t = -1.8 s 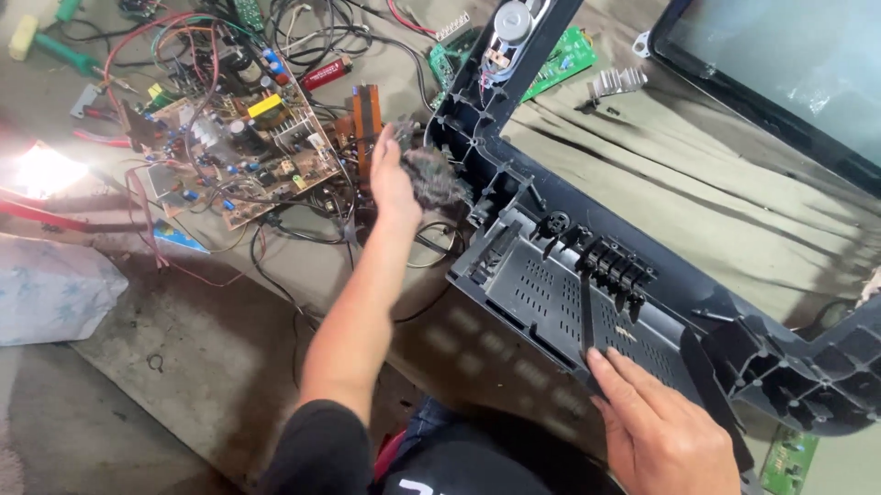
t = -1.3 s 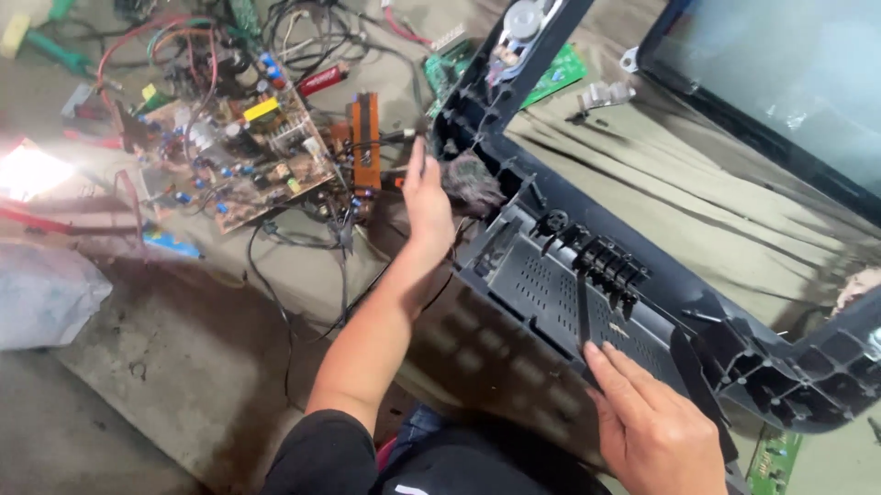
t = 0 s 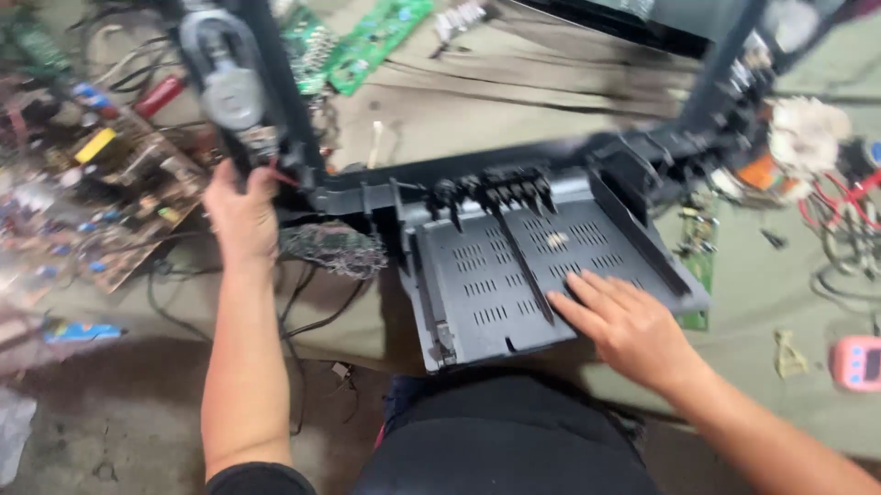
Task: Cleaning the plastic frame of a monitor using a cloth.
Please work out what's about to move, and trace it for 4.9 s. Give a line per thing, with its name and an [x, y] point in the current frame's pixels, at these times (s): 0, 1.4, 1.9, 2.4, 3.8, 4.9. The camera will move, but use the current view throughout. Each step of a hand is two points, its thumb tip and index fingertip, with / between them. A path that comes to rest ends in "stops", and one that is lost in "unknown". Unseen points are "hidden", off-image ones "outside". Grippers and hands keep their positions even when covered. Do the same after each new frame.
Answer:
black plastic monitor frame: [493, 186] [495, 165] [487, 165] [488, 167] [492, 167] [509, 174]
dark gray cloth: [333, 247] [356, 275] [450, 296] [448, 224] [419, 245] [410, 245]
left hand: [273, 158]/[257, 148] [304, 214]/[290, 194] [283, 210]/[296, 184] [266, 180]/[288, 174] [270, 193]/[291, 186] [281, 202]/[303, 191]
right hand: [590, 315]/[553, 294] [361, 321]/[349, 262] [437, 300]/[439, 278] [441, 237]/[447, 223] [401, 292]/[384, 249] [391, 277]/[374, 244]

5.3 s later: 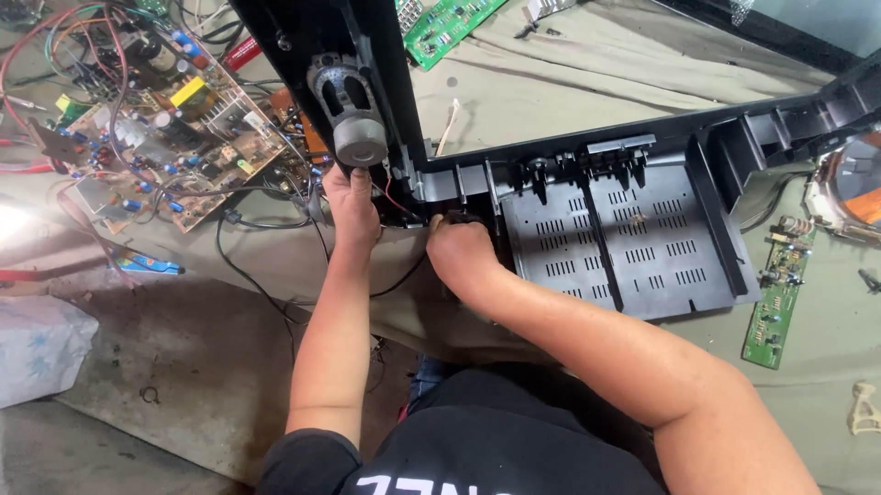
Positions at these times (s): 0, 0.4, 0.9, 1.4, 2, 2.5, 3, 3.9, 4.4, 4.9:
dark gray cloth: [461, 223] [472, 255] [462, 217] [462, 248] [486, 207] [474, 248] [462, 205] [384, 279] [407, 228] [426, 224]
left hand: [355, 166]/[374, 149] [357, 160]/[375, 147] [357, 151]/[375, 152] [355, 145]/[377, 148] [355, 138]/[370, 145] [357, 146]/[379, 144] [359, 147]/[378, 143] [388, 269]/[377, 280] [430, 235]/[415, 216] [446, 229]/[413, 199]
right hand: [451, 237]/[450, 247] [467, 279]/[469, 283] [446, 260]/[446, 252] [464, 272]/[462, 270] [480, 249]/[480, 232] [458, 297]/[453, 288] [456, 189]/[460, 125] [454, 186]/[473, 133] [451, 188]/[477, 139] [455, 192]/[488, 142]

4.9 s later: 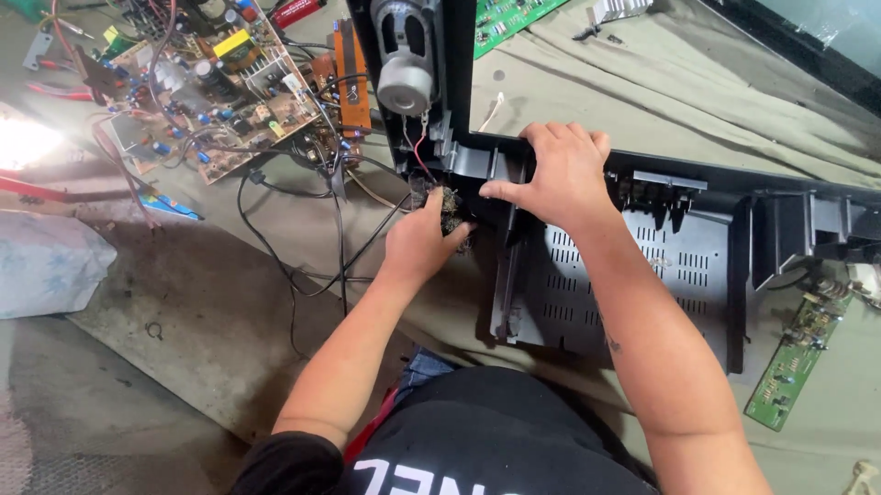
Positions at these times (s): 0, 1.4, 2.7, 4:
dark gray cloth: [446, 217] [411, 223] [449, 223] [439, 237]
left hand: [466, 226]/[437, 190] [416, 236]/[405, 223] [464, 227]/[442, 196] [450, 215]/[444, 189]

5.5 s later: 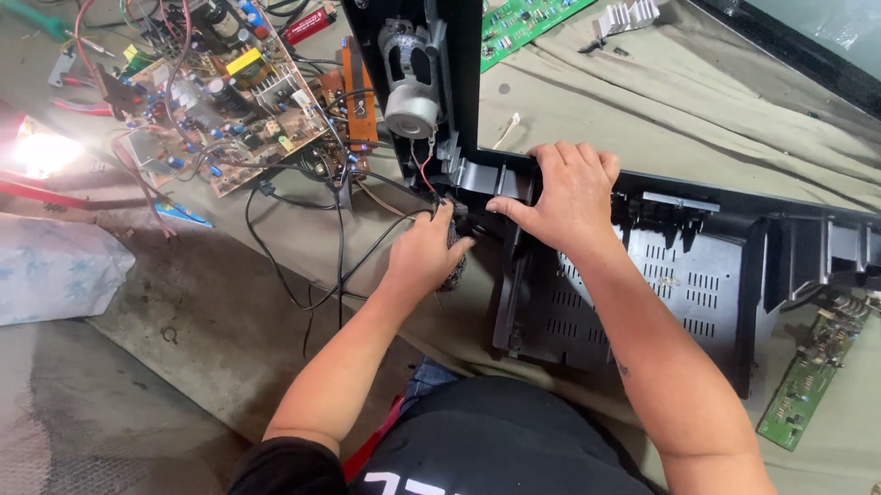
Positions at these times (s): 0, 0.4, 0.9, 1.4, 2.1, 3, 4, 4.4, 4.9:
dark gray cloth: [452, 250] [448, 243] [411, 202] [419, 205] [410, 205] [432, 225] [431, 241] [442, 242] [443, 242]
left hand: [468, 244]/[446, 206] [454, 232]/[449, 205] [422, 215]/[417, 199] [432, 225]/[425, 209] [416, 226]/[427, 209] [452, 251]/[453, 231] [427, 215]/[419, 214] [437, 215]/[445, 210] [446, 212]/[438, 210]

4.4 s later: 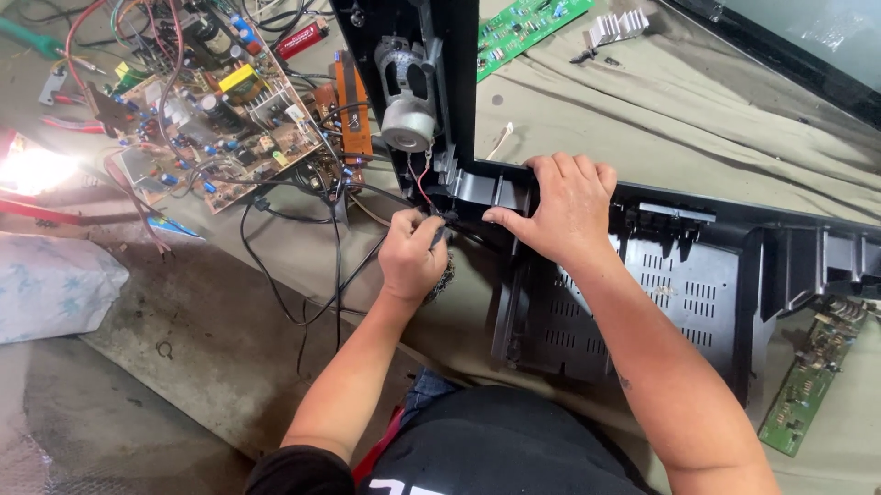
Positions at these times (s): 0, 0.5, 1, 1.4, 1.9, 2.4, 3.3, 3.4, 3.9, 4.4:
dark gray cloth: [438, 254] [439, 254] [452, 263] [448, 257] [453, 253] [458, 261] [444, 264] [435, 282] [459, 248] [488, 228]
left hand: [433, 227]/[440, 222] [441, 224]/[433, 223] [458, 232]/[458, 224] [453, 235]/[442, 228] [447, 235]/[446, 214] [460, 234]/[446, 216] [440, 248]/[446, 218] [441, 255]/[444, 231] [447, 253]/[444, 221] [493, 254]/[496, 218]

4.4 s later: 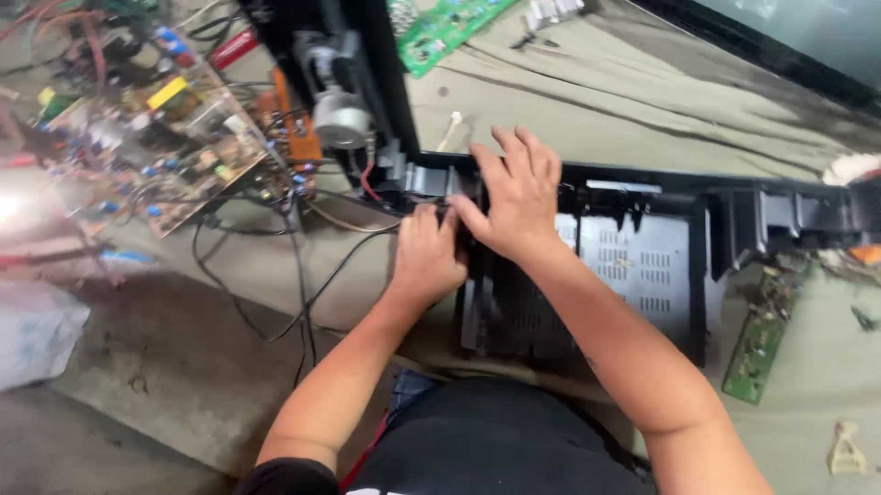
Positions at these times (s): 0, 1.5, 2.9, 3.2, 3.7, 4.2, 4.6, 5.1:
dark gray cloth: [449, 220] [458, 287] [513, 204] [518, 193] [502, 210] [517, 199] [556, 194] [488, 148]
left hand: [456, 246]/[455, 209] [441, 290]/[443, 273] [512, 334]/[515, 318] [511, 330]/[516, 320] [512, 329]/[514, 317] stops
right hand: [449, 208]/[470, 151] [480, 344]/[488, 280] [501, 249]/[492, 227] [489, 244]/[496, 217] [481, 261]/[495, 234] [495, 256]/[490, 231] [575, 217]/[560, 224] [497, 164]/[496, 157]

